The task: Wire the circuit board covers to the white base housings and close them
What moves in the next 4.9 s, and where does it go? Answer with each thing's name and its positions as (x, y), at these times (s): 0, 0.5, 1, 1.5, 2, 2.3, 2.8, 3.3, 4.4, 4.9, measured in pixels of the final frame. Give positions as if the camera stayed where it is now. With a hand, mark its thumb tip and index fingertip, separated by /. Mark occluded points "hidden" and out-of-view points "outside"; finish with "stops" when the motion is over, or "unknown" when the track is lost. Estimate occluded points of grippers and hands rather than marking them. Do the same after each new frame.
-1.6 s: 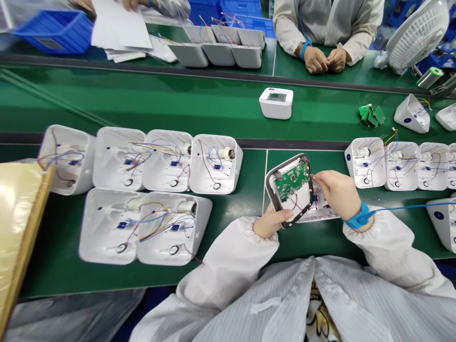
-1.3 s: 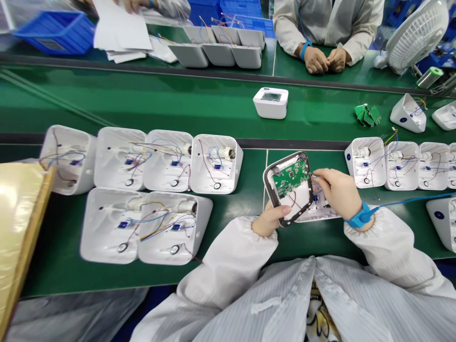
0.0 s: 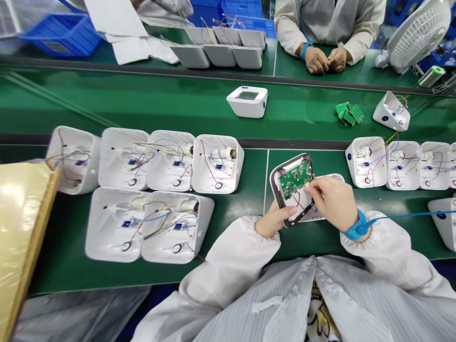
white display cover with green circuit board: (293, 188) (294, 188) (292, 187) (290, 186) (296, 188) (300, 188) (309, 179) (300, 182) (303, 178) (304, 178)
left hand: (297, 207)/(304, 187) (298, 206)/(306, 184) (294, 204)/(303, 184) (293, 204)/(303, 185) (294, 207)/(305, 185) (289, 212)/(302, 190) (311, 221)/(298, 164) (314, 222)/(304, 168) (297, 207)/(306, 179) (299, 205)/(308, 180)
right hand: (306, 186)/(310, 191) (307, 185)/(311, 191) (306, 185)/(310, 189) (305, 183)/(308, 189) (306, 187)/(302, 165) (308, 190)/(316, 161) (302, 201)/(303, 207) (312, 181)/(314, 177) (314, 179)/(313, 186) (311, 179)/(313, 183)

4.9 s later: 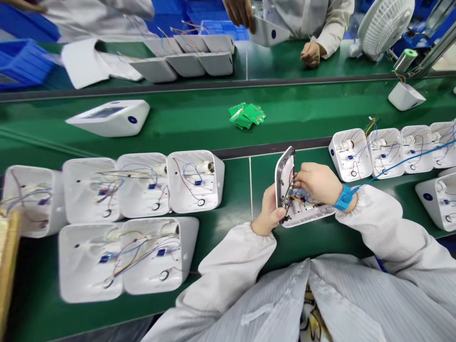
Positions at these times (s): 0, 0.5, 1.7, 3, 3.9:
white display cover with green circuit board: (286, 182) (290, 188) (287, 187) (313, 206) (302, 189)
white base housing with wires: (308, 206) (308, 206) (308, 206) (337, 204) (323, 202)
left hand: (281, 212)/(291, 183) (286, 224)/(294, 179) (284, 215)/(287, 182) (304, 230)/(309, 194) (316, 209)/(291, 178)
right hand: (295, 181)/(299, 184) (295, 208)/(298, 182) (300, 205)/(306, 204) (320, 175)/(316, 177) (311, 203)/(316, 175)

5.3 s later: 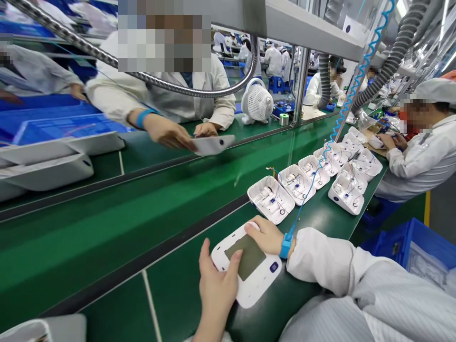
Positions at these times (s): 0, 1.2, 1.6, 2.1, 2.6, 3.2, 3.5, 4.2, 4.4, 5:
white display cover with green circuit board: (247, 261) (214, 302) (161, 297) (215, 295) (211, 294) (219, 310) (218, 313) (212, 321) (210, 309) outside
left hand: (234, 247)/(206, 240) (266, 279)/(235, 260) (268, 280)/(237, 259) (259, 277)/(234, 258) (262, 276)/(234, 255) (257, 275)/(235, 248) (255, 274)/(236, 247) (213, 267)/(217, 253) (208, 265)/(213, 253) (258, 296)/(235, 255)
right hand: (242, 229)/(245, 230) (247, 297)/(205, 282) (245, 309)/(209, 290) (213, 291)/(182, 275) (199, 298)/(178, 268) (198, 261)/(205, 243) (196, 262)/(213, 245) (204, 250)/(228, 241) (217, 233)/(235, 234) (254, 231)/(251, 245)

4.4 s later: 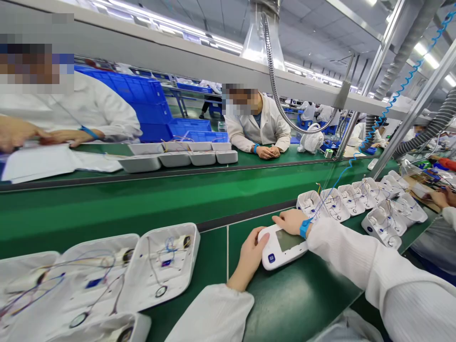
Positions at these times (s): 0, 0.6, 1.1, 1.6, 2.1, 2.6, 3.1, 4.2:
white display cover with green circuit board: (285, 242) (280, 240) (259, 225) (241, 177) stops
white base housing with wires: (288, 256) (284, 239) (258, 232) (235, 182) stops
left hand: (269, 234)/(269, 230) (295, 274)/(284, 236) (248, 230)/(253, 224) (260, 235)/(254, 226) (266, 224)/(269, 221) (268, 227)/(271, 224) stops
right hand: (274, 217)/(282, 225) (298, 225)/(291, 238) (280, 220)/(276, 222) (258, 194)/(259, 194) (261, 232)/(259, 238) (262, 235)/(259, 241) stops

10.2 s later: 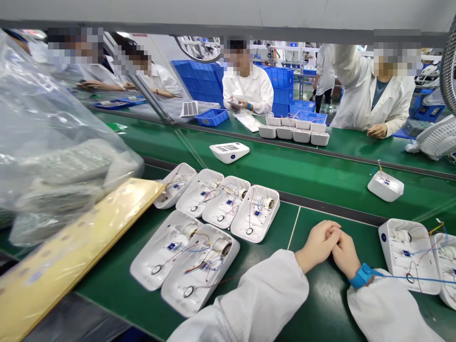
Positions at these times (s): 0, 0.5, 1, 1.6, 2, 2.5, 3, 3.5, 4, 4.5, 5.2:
left hand: (337, 232)/(341, 230) (336, 233)/(341, 230) (337, 233)/(341, 230) (337, 233)/(341, 230) (336, 231)/(340, 226) (330, 226)/(334, 231) (328, 229)/(333, 249) (333, 234)/(336, 245) (334, 233)/(336, 244) (335, 231)/(341, 245) (333, 232)/(335, 240)
right hand: (327, 235)/(323, 239) (328, 236)/(323, 239) (328, 236)/(323, 240) (328, 236)/(322, 240) (328, 233)/(323, 234) (328, 234)/(326, 220) (324, 243)/(320, 241) (327, 238)/(323, 227) (327, 237)/(324, 223) (326, 238)/(322, 238) (325, 239)/(324, 223)

